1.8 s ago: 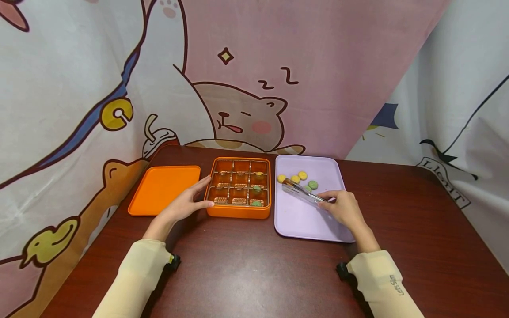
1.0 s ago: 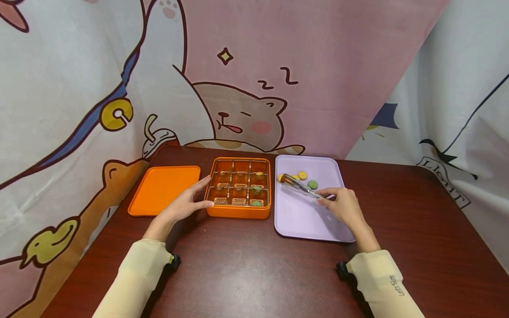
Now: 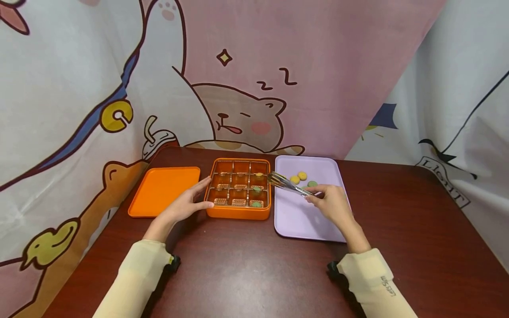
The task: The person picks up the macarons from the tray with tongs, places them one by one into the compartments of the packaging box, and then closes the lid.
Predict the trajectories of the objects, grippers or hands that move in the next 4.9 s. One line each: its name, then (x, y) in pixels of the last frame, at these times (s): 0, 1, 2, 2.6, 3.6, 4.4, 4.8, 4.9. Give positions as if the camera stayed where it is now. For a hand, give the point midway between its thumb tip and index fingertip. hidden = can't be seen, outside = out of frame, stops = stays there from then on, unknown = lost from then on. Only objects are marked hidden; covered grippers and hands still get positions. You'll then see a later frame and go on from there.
metal tongs: (293, 187) (269, 191) (264, 197) (264, 197) (304, 191) (326, 200) stops
right hand: (311, 194) (287, 198) (280, 203) (280, 203) (319, 199) (342, 208) stops

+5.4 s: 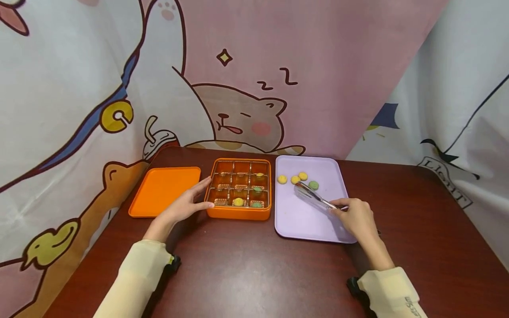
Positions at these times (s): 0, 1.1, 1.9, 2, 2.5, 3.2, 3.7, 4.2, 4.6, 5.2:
metal tongs: (321, 199) (310, 191) (293, 186) (291, 185) (275, 184) (263, 184) (267, 182) (291, 179) (316, 182) (335, 190)
right hand: (337, 207) (328, 199) (310, 192) (308, 192) (292, 190) (278, 189) (282, 188) (305, 187) (330, 191) (350, 198)

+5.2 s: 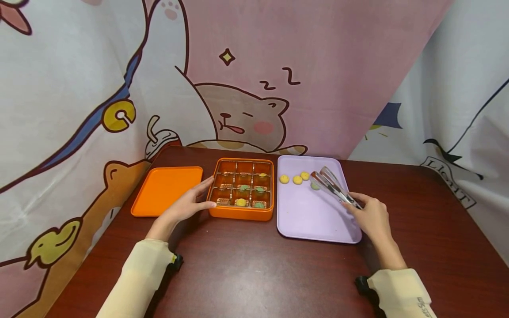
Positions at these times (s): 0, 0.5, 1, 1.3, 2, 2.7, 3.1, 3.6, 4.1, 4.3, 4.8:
metal tongs: (338, 190) (337, 193) (336, 195) (336, 195) (335, 193) (321, 183) (308, 178) (291, 172) (276, 170) (273, 172) (268, 174)
green macaron: (315, 185) (315, 185) (317, 185) (318, 184) (317, 182) (302, 171) (288, 168) (272, 163) (258, 161) (255, 162) (250, 166)
right hand: (352, 198) (352, 202) (352, 203) (353, 203) (353, 201) (337, 191) (323, 186) (304, 178) (289, 176) (285, 177) (280, 179)

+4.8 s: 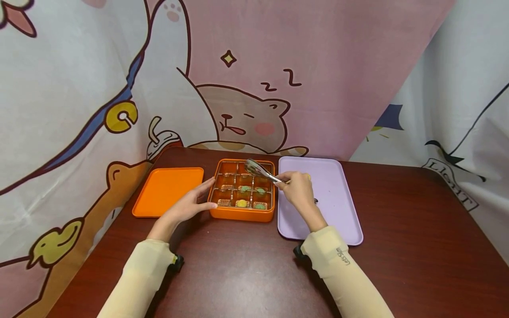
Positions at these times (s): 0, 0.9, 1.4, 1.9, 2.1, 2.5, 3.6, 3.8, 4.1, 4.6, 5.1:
metal tongs: (269, 175) (273, 173) (284, 174) (293, 176) (295, 177) (298, 178) (301, 183) (301, 183) (301, 185) stops
green macaron: (251, 167) (246, 176) stops
right hand: (281, 180) (286, 178) (298, 180) (307, 183) (309, 184) (313, 185) (315, 191) (315, 192) (316, 195) stops

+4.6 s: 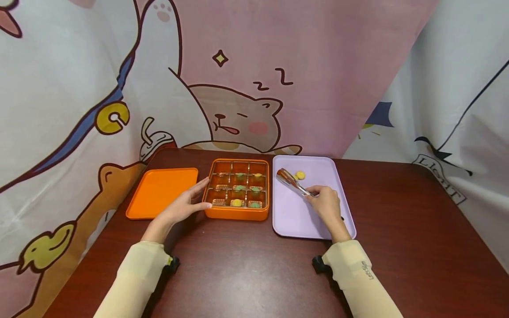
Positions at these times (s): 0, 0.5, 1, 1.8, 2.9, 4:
metal tongs: (297, 185) (298, 185) (293, 180) (261, 187) (241, 197) (252, 190)
yellow macaron: (282, 177) (282, 176) (277, 172) (243, 178) (219, 192) (218, 203)
right hand: (312, 193) (312, 193) (307, 189) (278, 195) (255, 201) (267, 195)

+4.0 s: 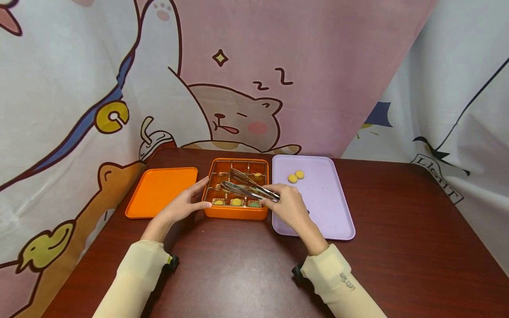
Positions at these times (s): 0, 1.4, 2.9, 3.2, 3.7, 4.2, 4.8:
metal tongs: (251, 189) (302, 178) (311, 186) (311, 186) (306, 186) (300, 183) (282, 180)
yellow macaron: (293, 178) (293, 178) (297, 177) (296, 176) (291, 175) (285, 173) (265, 168)
right hand: (267, 195) (317, 187) (326, 195) (326, 195) (322, 196) (316, 193) (298, 187)

